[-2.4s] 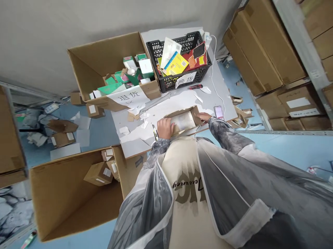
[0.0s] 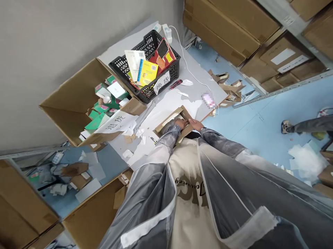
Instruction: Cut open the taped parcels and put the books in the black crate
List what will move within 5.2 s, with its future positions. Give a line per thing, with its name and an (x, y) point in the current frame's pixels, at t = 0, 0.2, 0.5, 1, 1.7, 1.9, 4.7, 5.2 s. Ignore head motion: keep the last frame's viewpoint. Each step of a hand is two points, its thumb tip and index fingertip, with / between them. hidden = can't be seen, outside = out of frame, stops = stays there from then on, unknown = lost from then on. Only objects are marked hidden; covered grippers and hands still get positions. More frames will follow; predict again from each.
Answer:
small cardboard parcel: (176, 124) (176, 124) (182, 125) (178, 113) (165, 100) stops
white book with blue and yellow cover art: hidden hidden hidden (159, 119) (146, 128) (164, 130) (182, 144) (187, 132)
white foam wrapping sleeve: hidden (171, 121) (177, 127) (153, 117) (130, 142) (151, 139) hidden (192, 96)
right hand: (187, 118)/(187, 120) (189, 118)/(187, 120) (189, 118)/(189, 123) (188, 108)/(189, 114) (180, 100)/(178, 102) (175, 120)/(170, 115) unknown

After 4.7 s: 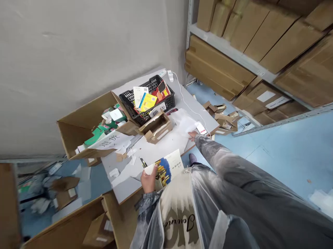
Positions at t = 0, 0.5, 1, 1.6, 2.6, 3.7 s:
white book with blue and yellow cover art: (165, 171) (171, 160) (171, 141) (158, 151) (153, 152) (153, 130)
left hand: (157, 164)/(153, 169) (157, 163)/(155, 167) (167, 152)/(154, 157) (155, 164)/(152, 156) (142, 166)/(144, 164) (143, 134)/(145, 132)

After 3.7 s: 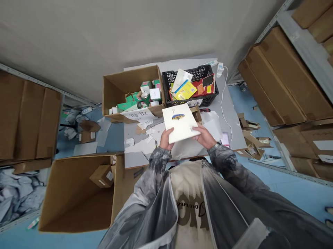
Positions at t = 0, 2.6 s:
white book with blue and yellow cover art: (181, 122) (180, 95)
white foam wrapping sleeve: (212, 125) (193, 136)
left hand: (174, 125)/(174, 121) (187, 147)/(189, 139)
right hand: (191, 125)/(187, 121) (185, 141)/(187, 140)

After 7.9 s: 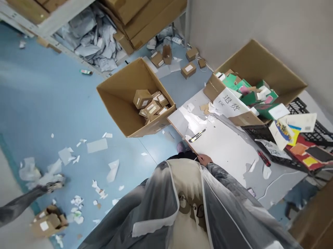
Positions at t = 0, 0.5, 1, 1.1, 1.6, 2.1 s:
taped cardboard parcel with white label strip: (142, 99) (142, 99) (142, 99) (142, 99) (142, 99) (135, 94)

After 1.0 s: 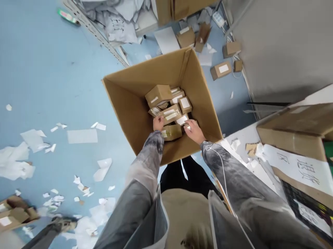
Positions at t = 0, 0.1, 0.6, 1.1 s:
taped cardboard parcel with white label strip: (158, 95) (158, 95) (158, 95) (152, 88)
left hand: (163, 116)/(160, 115) (162, 115)/(158, 115) (152, 104)/(146, 107) (144, 98)/(143, 99)
right hand: (185, 128)/(183, 123) (181, 124)/(180, 118) (178, 109)/(180, 102) (164, 91)/(166, 90)

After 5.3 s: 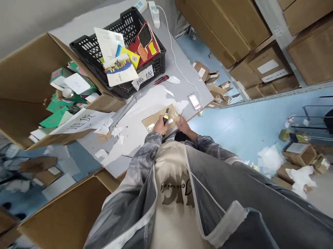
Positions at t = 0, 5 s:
yellow and black utility knife: (166, 117) (136, 145)
left hand: (166, 123)/(165, 118) (149, 121)/(154, 123)

